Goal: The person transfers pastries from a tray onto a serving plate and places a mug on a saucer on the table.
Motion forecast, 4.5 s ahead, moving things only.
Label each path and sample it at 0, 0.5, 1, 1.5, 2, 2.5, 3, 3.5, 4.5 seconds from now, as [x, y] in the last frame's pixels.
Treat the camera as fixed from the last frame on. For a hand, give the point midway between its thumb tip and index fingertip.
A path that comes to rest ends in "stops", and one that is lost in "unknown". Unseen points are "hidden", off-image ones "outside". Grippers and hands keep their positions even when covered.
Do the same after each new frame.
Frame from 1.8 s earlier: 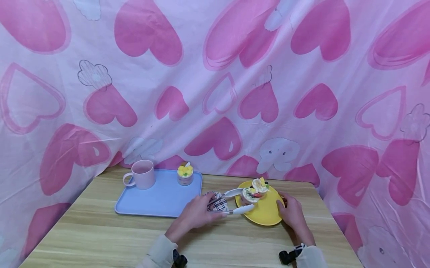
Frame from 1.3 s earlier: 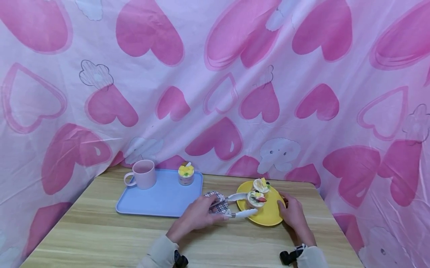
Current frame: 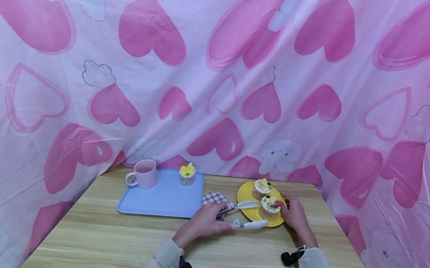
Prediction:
metal tongs with white tips: [238, 225] [234, 222] [229, 216] [218, 213] [206, 206] [201, 198] [190, 192] [187, 191] [183, 190]
left hand: [231, 224] [228, 218] [222, 210] [210, 207] [199, 203] [193, 195] [184, 191] [180, 192] [175, 191]

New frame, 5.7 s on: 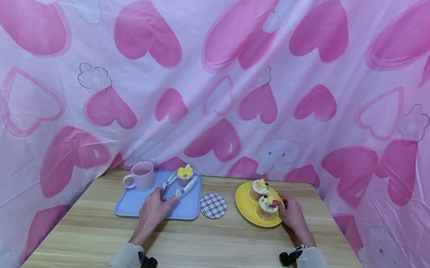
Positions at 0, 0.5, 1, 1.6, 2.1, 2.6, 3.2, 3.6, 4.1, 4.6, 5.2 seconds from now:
metal tongs with white tips: [179, 194] [177, 194] [177, 194] [178, 195] [182, 195] [187, 197] [194, 199] [200, 202] [205, 203] [209, 203] [217, 204]
pastry with yellow fruit topping: [185, 176] [184, 176] [184, 176] [186, 175] [190, 175] [197, 178] [205, 181] [210, 183] [217, 185] [221, 184] [229, 187]
left hand: [171, 198] [169, 198] [169, 198] [170, 197] [174, 196] [180, 199] [188, 202] [192, 204] [199, 205] [203, 205] [211, 205]

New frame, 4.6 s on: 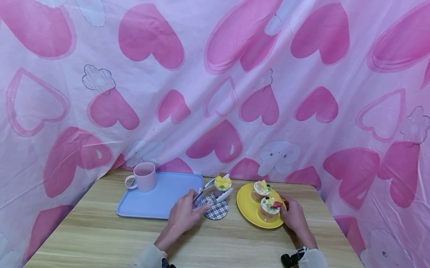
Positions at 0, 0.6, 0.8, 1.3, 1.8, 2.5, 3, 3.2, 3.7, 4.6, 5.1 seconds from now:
metal tongs with white tips: [211, 204] [219, 205] [220, 205] [226, 207] [232, 210] [236, 213] [233, 216] [232, 218] [229, 216] [224, 214] [211, 213]
pastry with yellow fruit topping: [222, 185] [230, 188] [232, 189] [237, 191] [243, 193] [249, 198] [252, 199] stops
left hand: [204, 205] [212, 206] [214, 207] [219, 207] [225, 209] [229, 215] [225, 215] [225, 215] [221, 214] [217, 208] [205, 209]

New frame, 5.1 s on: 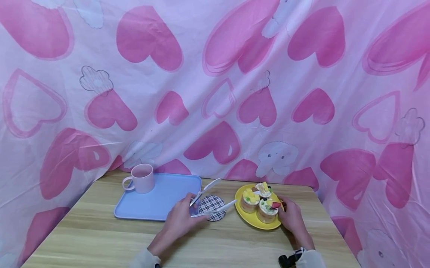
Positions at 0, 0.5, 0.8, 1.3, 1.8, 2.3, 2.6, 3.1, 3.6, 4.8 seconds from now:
metal tongs with white tips: [209, 214] [196, 212] [189, 213] [181, 215] [176, 219] [174, 223] stops
left hand: [203, 211] [189, 210] [181, 211] [173, 213] [167, 218] [165, 221] [162, 226] [161, 226] [162, 185] [151, 169]
right hand: [280, 203] [279, 204] [279, 203] [280, 203] [280, 203] [279, 203] [280, 203] [282, 205] [288, 180] [239, 180]

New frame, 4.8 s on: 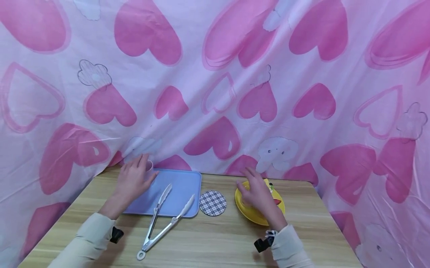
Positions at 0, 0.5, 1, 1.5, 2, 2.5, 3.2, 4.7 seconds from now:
pink mug: [146, 170] [146, 170] [146, 170] [146, 170] [143, 174] [144, 174] [144, 173] [160, 168]
left hand: [151, 165] [136, 167] [132, 174] [133, 175] [130, 175] [129, 175] [130, 176] [144, 171]
right hand: [239, 176] [226, 185] [222, 193] [221, 197] [221, 201] stops

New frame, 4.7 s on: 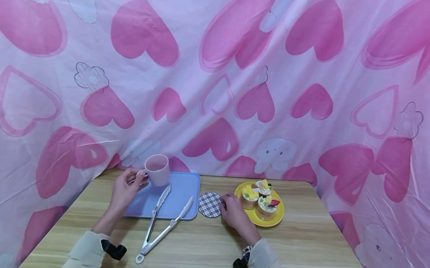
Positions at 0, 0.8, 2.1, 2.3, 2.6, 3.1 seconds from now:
pink mug: [158, 170] [181, 176] [208, 189] [210, 190] [213, 192] [213, 193]
left hand: [142, 173] [166, 176] [196, 188] [198, 188] [201, 190] [202, 191]

